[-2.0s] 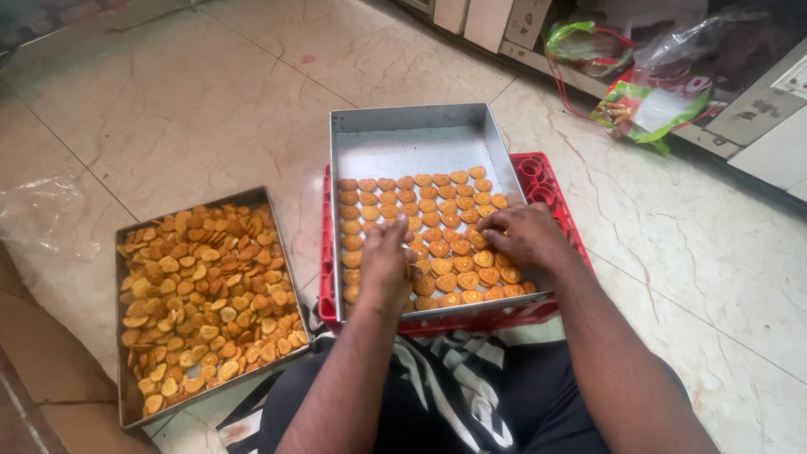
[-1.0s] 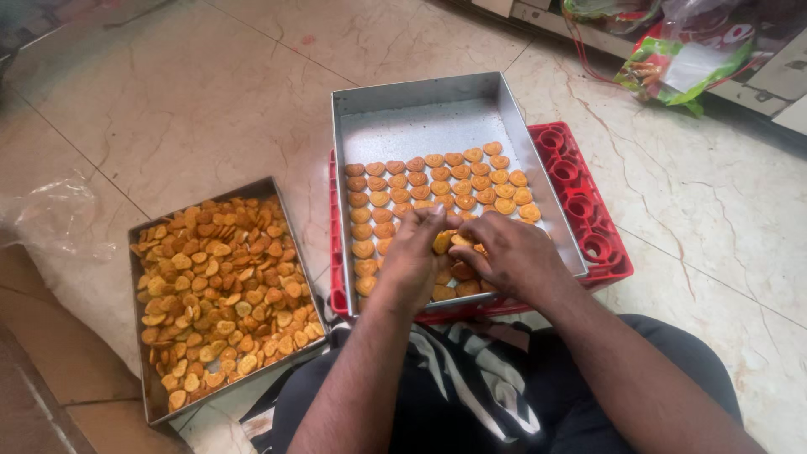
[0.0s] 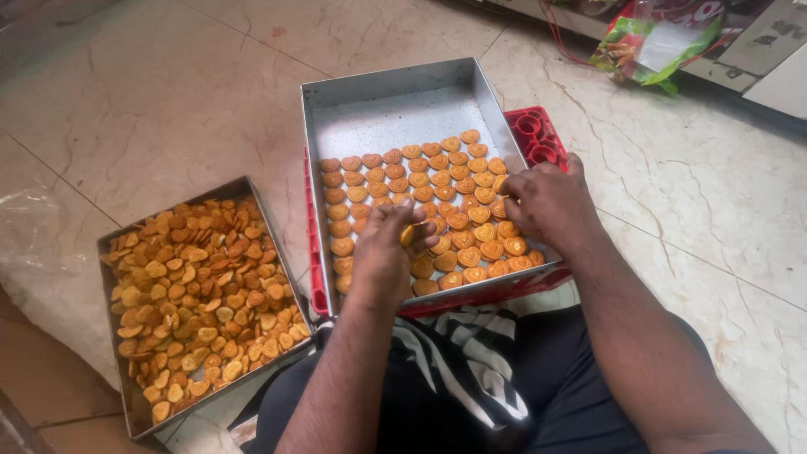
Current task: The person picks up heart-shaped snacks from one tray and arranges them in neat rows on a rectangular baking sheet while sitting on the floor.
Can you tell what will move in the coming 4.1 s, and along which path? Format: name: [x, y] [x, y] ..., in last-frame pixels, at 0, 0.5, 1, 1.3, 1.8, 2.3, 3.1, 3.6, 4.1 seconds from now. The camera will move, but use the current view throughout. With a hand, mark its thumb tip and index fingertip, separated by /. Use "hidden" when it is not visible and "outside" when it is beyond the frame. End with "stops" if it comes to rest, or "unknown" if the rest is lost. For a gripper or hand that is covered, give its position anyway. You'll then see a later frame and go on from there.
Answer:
heart-shaped snack: [407, 235] [404, 234] [390, 232] [356, 240] [259, 249] [263, 245] [272, 233] [302, 223] hidden
left hand: [409, 203]/[411, 209] [402, 203]/[402, 209] [382, 200]/[389, 200] [342, 206]/[346, 206] [222, 217]/[241, 222] [230, 215]/[242, 217] [197, 218]/[250, 194] [238, 210]/[289, 180] [223, 213]/[284, 196]
right hand: [507, 198]/[508, 193] [502, 215]/[502, 212] [466, 224]/[469, 209] [426, 267]/[424, 244] [363, 220]/[366, 207] [334, 229]/[337, 223] [307, 232]/[311, 208] [311, 232]/[297, 221] [361, 221]/[360, 209]

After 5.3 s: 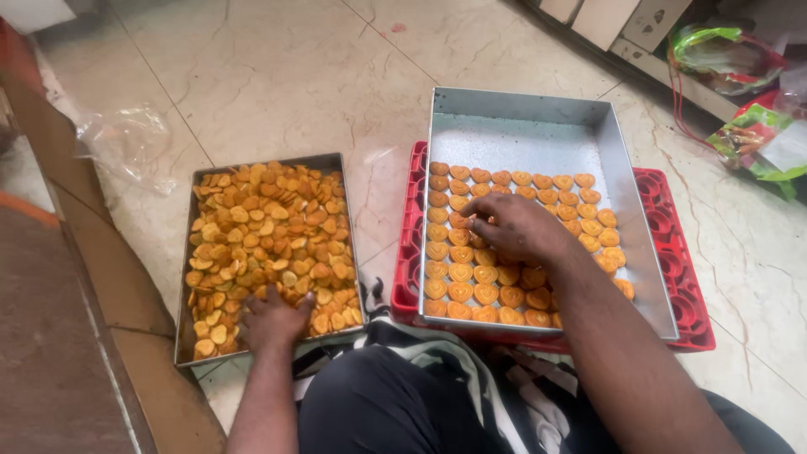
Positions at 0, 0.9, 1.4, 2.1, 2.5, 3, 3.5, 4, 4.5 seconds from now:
handful of heart-shaped snacks: hidden [256, 288] [302, 201] [459, 195] [436, 190] [432, 189] [436, 188] [449, 190] [477, 188]
left hand: [305, 296]/[264, 288] [235, 255]/[240, 268] [271, 161]/[284, 163] [441, 156]/[453, 166] [414, 152]/[435, 163] [413, 154]/[427, 164] [417, 152]/[431, 161] [437, 156]/[444, 160] [447, 152]/[476, 174]
right hand: [469, 223]/[466, 213] [477, 221]/[476, 207] [469, 216]/[467, 202] [470, 233]/[466, 214] [510, 183]/[497, 164] [494, 224]/[495, 215] [499, 232]/[496, 228] [498, 243]/[491, 232] [479, 201]/[479, 172]

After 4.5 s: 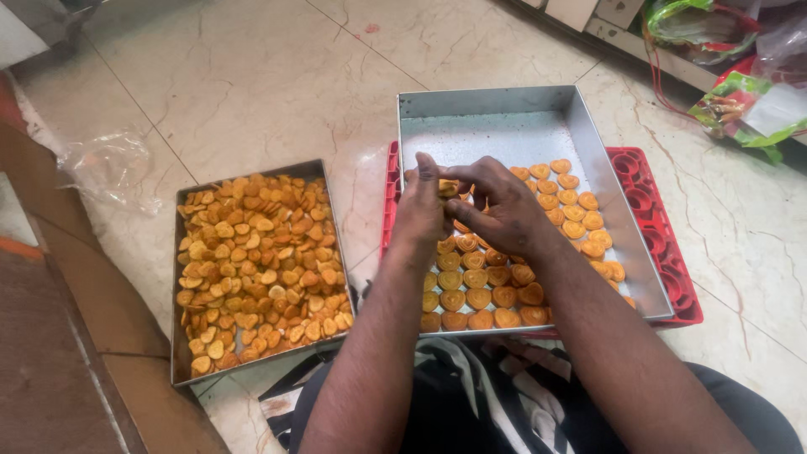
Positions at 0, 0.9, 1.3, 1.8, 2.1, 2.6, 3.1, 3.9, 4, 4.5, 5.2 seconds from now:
handful of heart-shaped snacks: [448, 190] [435, 206] [433, 207] [433, 207] [436, 208] [454, 204] hidden hidden hidden [453, 208] [465, 184]
left hand: [412, 158]/[446, 176] [438, 162]/[434, 172] [437, 163]/[432, 171] [438, 164]/[432, 171] [438, 163]/[434, 173] [435, 159]/[456, 182] [471, 174]/[485, 192] [479, 180]/[468, 188] [480, 179]/[469, 188] [435, 156]/[462, 180] [444, 164]/[465, 169]
right hand: [450, 204]/[447, 175] [498, 195]/[513, 192] [491, 233]/[499, 231] [491, 234]/[490, 229] [490, 240]/[489, 232] [481, 222]/[484, 202] [496, 205]/[488, 193] [518, 229]/[513, 222] [518, 232]/[512, 223] [496, 219]/[499, 209] [505, 187]/[502, 182]

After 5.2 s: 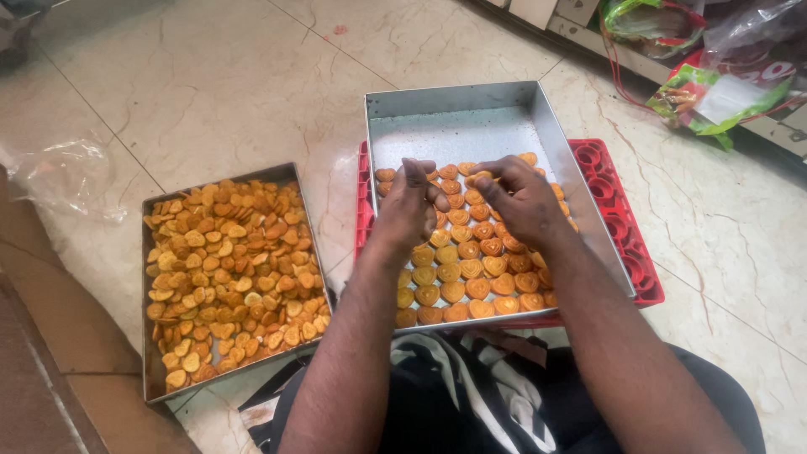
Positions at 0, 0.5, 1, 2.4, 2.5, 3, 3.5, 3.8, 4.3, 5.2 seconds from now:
handful of heart-shaped snacks: [432, 183] hidden hidden hidden hidden [465, 234] [471, 244] [475, 250] [450, 236] [453, 235]
heart-shaped snack: [478, 178] [536, 190] hidden hidden hidden hidden hidden hidden hidden hidden
heart-shaped snack: hidden hidden hidden hidden hidden hidden hidden [524, 206] [543, 194] hidden
left hand: [409, 163]/[432, 168] [445, 177]/[442, 189] [449, 176]/[444, 189] [450, 179]/[441, 191] [441, 179]/[437, 191] [416, 195]/[438, 193] [469, 206]/[485, 217] [445, 205]/[476, 214] [416, 187]/[456, 201] [418, 194]/[446, 202]
right hand: [471, 184]/[469, 179] [525, 188]/[533, 183] [520, 211]/[514, 205] [513, 228]/[512, 223] [515, 229]/[512, 224] [495, 251]/[492, 225] [504, 276]/[492, 253] [533, 209]/[518, 202] [547, 196]/[551, 195] [527, 229]/[518, 215]

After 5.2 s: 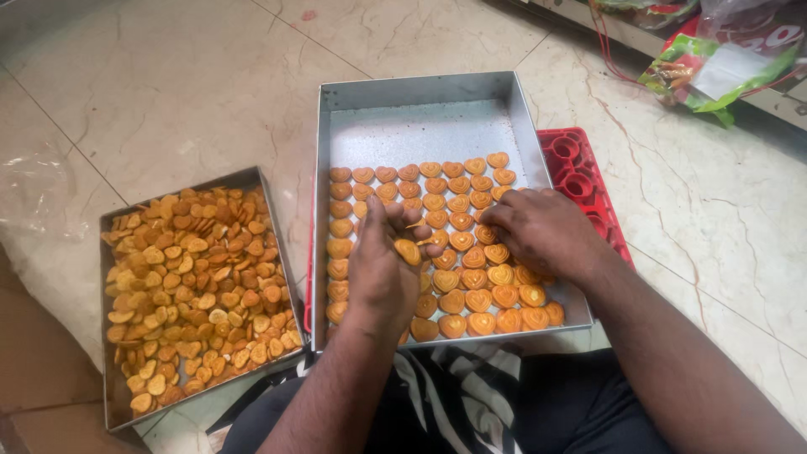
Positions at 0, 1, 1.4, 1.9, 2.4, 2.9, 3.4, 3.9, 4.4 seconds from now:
left hand: [367, 204]/[402, 210] [381, 221]/[436, 208] [379, 219]/[436, 199] [401, 209]/[437, 213] [400, 208]/[431, 212] [399, 205]/[427, 210] [187, 237]/[164, 245] [231, 324]/[206, 323] [113, 258]/[132, 260]
right hand: [495, 234]/[487, 218] [450, 287]/[449, 253] [497, 245]/[502, 225] [525, 221]/[523, 212] [529, 229]/[520, 220] [519, 239]/[512, 231] [517, 214]/[514, 195] [524, 202]/[550, 154] [522, 197]/[548, 157]

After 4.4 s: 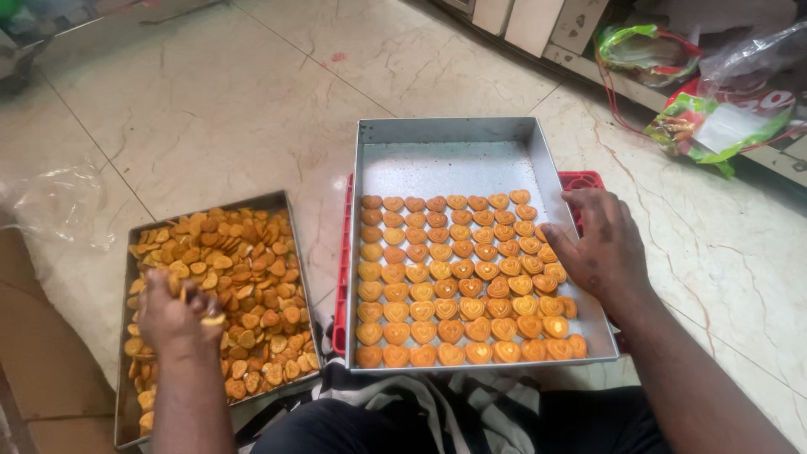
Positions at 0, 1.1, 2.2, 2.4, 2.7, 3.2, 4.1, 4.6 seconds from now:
handful of heart-shaped snacks: [192, 303] [449, 252] [458, 253] [456, 250] [451, 250] [352, 225] [362, 217] [352, 213]
heart-shaped snack: hidden hidden hidden hidden hidden hidden [392, 198] [380, 239]
left hand: [152, 273]/[168, 276] [434, 216]/[445, 219] [448, 219]/[454, 226] [445, 217]/[455, 225] [432, 221]/[455, 215] [363, 216]/[368, 217] [352, 209]/[363, 215] [338, 210]/[350, 218]
right hand: [542, 231]/[566, 195] [591, 219]/[590, 207] [554, 252]/[551, 245] [558, 256]/[555, 249] [556, 245]/[556, 230] [376, 255]/[365, 211] [393, 199]/[395, 203] [386, 242]/[389, 234]

